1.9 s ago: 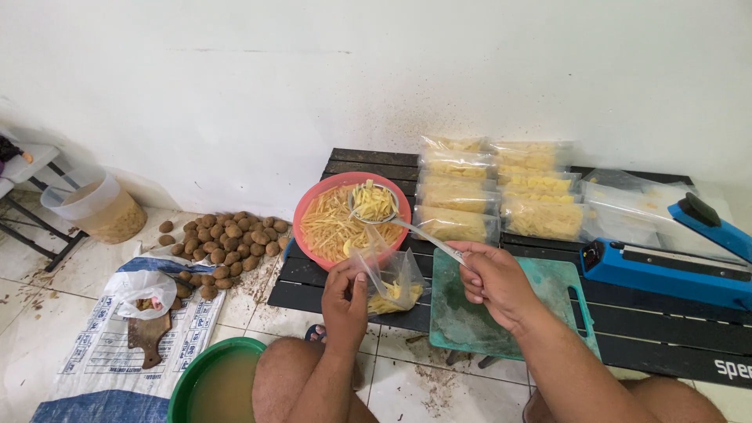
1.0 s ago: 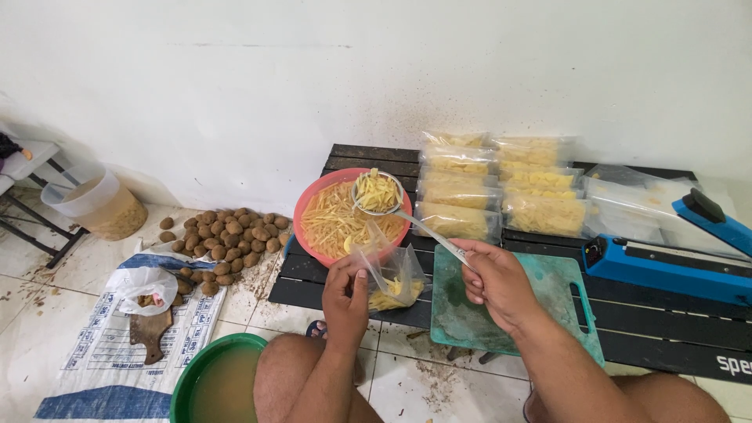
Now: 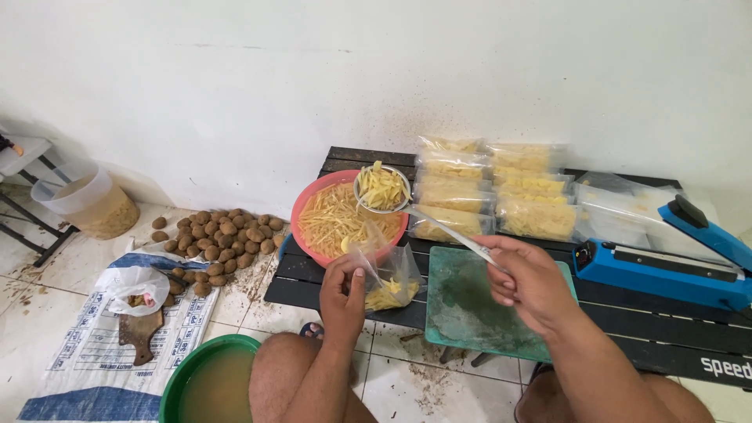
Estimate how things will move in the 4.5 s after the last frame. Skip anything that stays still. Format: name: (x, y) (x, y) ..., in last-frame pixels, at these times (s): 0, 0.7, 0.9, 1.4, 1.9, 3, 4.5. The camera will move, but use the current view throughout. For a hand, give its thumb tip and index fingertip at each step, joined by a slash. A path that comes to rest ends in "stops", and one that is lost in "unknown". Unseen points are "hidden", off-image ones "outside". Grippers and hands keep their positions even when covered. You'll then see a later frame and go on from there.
metal strainer ladle: (408, 209) (448, 246) (459, 234) (436, 255) (425, 273) (432, 232) (378, 202)
right hand: (493, 254)/(474, 237) (593, 269)/(548, 259) (594, 252)/(552, 248) (543, 241)/(508, 249) (497, 277)/(467, 266) (545, 247)/(519, 239) (448, 222)/(430, 211)

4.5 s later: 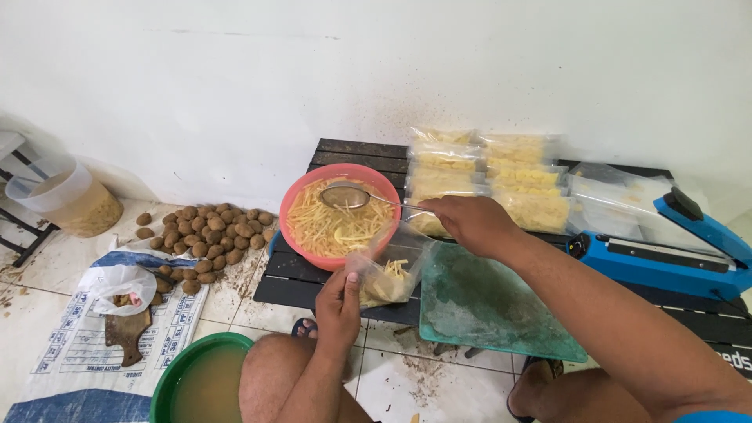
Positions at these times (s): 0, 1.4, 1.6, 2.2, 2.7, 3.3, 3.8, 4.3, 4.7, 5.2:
metal strainer ladle: (369, 196) (380, 204) (376, 209) (379, 207) (357, 222) (343, 212) (377, 200) (381, 195) (369, 201) (378, 196)
left hand: (354, 278)/(361, 268) (358, 277)/(365, 269) (354, 273)/(372, 272) (349, 273)/(369, 273) (350, 273)/(370, 274) (353, 273)/(371, 276) (352, 273)/(371, 274) (353, 273)/(371, 278) stops
right hand: (441, 216)/(424, 205) (434, 214)/(423, 217) (428, 219)/(417, 219) (443, 217)/(427, 215) (436, 231)/(415, 224) (422, 226)/(401, 218) (441, 216)/(423, 210) (438, 222)/(421, 208) (435, 222)/(421, 212) (433, 225)/(420, 221)

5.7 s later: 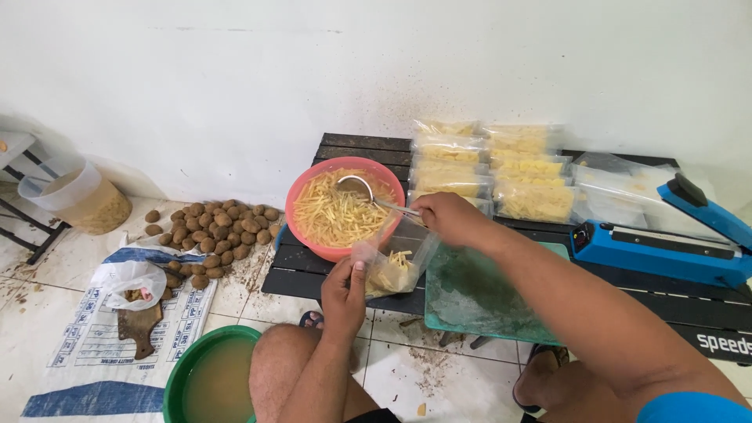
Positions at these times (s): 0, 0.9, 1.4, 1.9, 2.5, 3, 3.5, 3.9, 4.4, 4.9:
metal strainer ladle: (374, 199) (373, 207) (378, 182) (374, 202) (375, 186) (374, 195) (378, 203) (381, 200) (382, 201) (383, 192)
right hand: (421, 214)/(414, 216) (429, 211)/(417, 211) (443, 194)/(429, 190) (437, 212)/(427, 208) (441, 208)/(429, 203) (437, 216)/(424, 212) (436, 224)/(424, 219) (440, 223)/(426, 218) (442, 226)/(427, 222) (442, 214)/(428, 214)

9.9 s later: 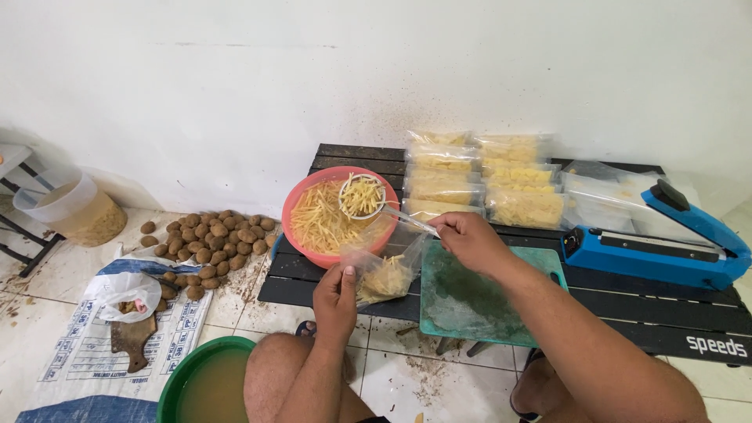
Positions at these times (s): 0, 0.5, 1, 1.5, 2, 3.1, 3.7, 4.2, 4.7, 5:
metal strainer ladle: (384, 209) (378, 210) (381, 206) (380, 206) (380, 198) (380, 201) (387, 208) (385, 214) (384, 228) (384, 229)
left hand: (343, 265)/(364, 271) (343, 264)/(364, 269) (343, 266)/(363, 271) (329, 268)/(348, 269) (331, 269)/(351, 274) stops
right hand: (441, 228)/(428, 227) (440, 229)/(426, 230) (439, 228)/(425, 226) (439, 228)/(426, 226) (439, 224)/(425, 222) (437, 231)/(421, 228) (445, 232)/(429, 227) (447, 251)/(434, 240) (439, 274)/(426, 262) (436, 282)/(423, 270)

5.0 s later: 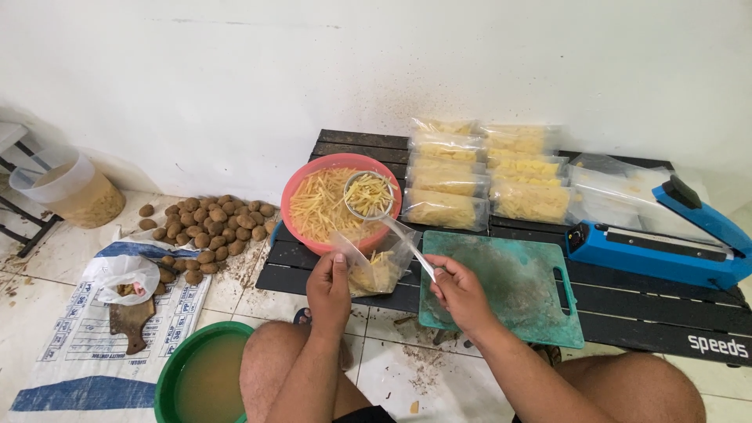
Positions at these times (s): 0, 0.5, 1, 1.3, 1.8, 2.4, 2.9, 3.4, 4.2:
left hand: (334, 255)/(353, 264) (333, 253)/(352, 265) (333, 255)/(353, 265) (334, 254)/(353, 264) (336, 255)/(354, 266) (340, 256)/(357, 258) (344, 253)/(353, 247) (338, 261)/(347, 251) (318, 263)/(321, 266)

